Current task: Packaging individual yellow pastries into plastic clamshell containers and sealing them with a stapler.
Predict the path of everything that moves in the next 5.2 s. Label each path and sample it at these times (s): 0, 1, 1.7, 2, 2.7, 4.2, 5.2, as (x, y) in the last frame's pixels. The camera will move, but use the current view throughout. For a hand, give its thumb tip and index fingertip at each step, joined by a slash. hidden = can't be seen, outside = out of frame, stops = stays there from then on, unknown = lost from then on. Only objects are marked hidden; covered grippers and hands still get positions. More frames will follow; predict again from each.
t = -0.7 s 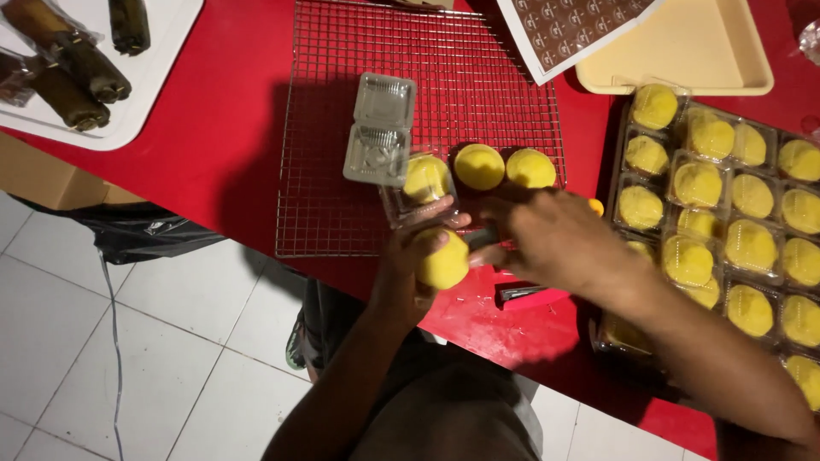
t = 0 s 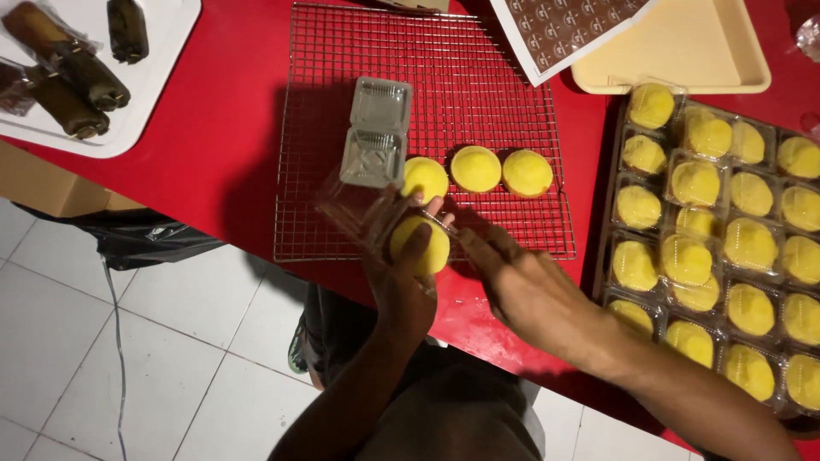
round yellow pastry: (419, 246) (429, 263) (486, 265) (476, 243) (482, 256) (479, 266) (399, 242)
clear plastic clamshell container: (391, 228) (427, 230) (491, 236) (477, 211) (486, 222) (493, 233) (391, 213)
knife with orange handle: (471, 243) (488, 247) (543, 244) (552, 267) (562, 254) (534, 238) (488, 242)
left hand: (425, 228)/(402, 195) (376, 206)/(439, 204) (460, 200)/(516, 214) (426, 187)/(499, 188) (445, 186)/(518, 209) (482, 213)/(490, 205) (388, 215)/(402, 188)
right hand: (521, 279)/(460, 233) (524, 261)/(474, 230) (599, 288)/(545, 240) (593, 291)/(531, 269) (610, 296)/(526, 260) (600, 275)/(517, 234) (516, 265)/(487, 241)

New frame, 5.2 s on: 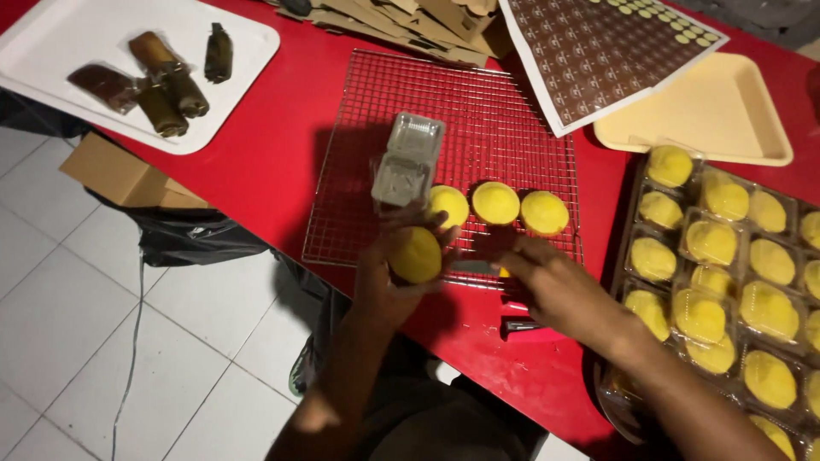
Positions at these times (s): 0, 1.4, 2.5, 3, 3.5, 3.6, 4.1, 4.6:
round yellow pastry: (414, 255) (479, 293) (486, 269) (489, 279) (489, 274) (489, 274) (480, 271) (485, 276)
clear plastic clamshell container: (410, 228) (488, 275) (489, 267) (489, 278) stops
knife with orange handle: (497, 269) (521, 269) hidden hidden hidden hidden hidden hidden
left hand: (407, 228)/(423, 208) (462, 227)/(507, 240) (477, 243)/(504, 226) (484, 258)/(508, 249) (492, 259)/(517, 245) (500, 270)/(524, 247) (513, 275)/(509, 245) (519, 277)/(518, 256)
right hand: (522, 294)/(496, 267) (529, 276)/(527, 256) (493, 300)/(500, 278) (496, 314)/(498, 248) (490, 311)/(496, 241) (492, 312)/(498, 242) (501, 315)/(504, 245) (498, 314)/(503, 250)

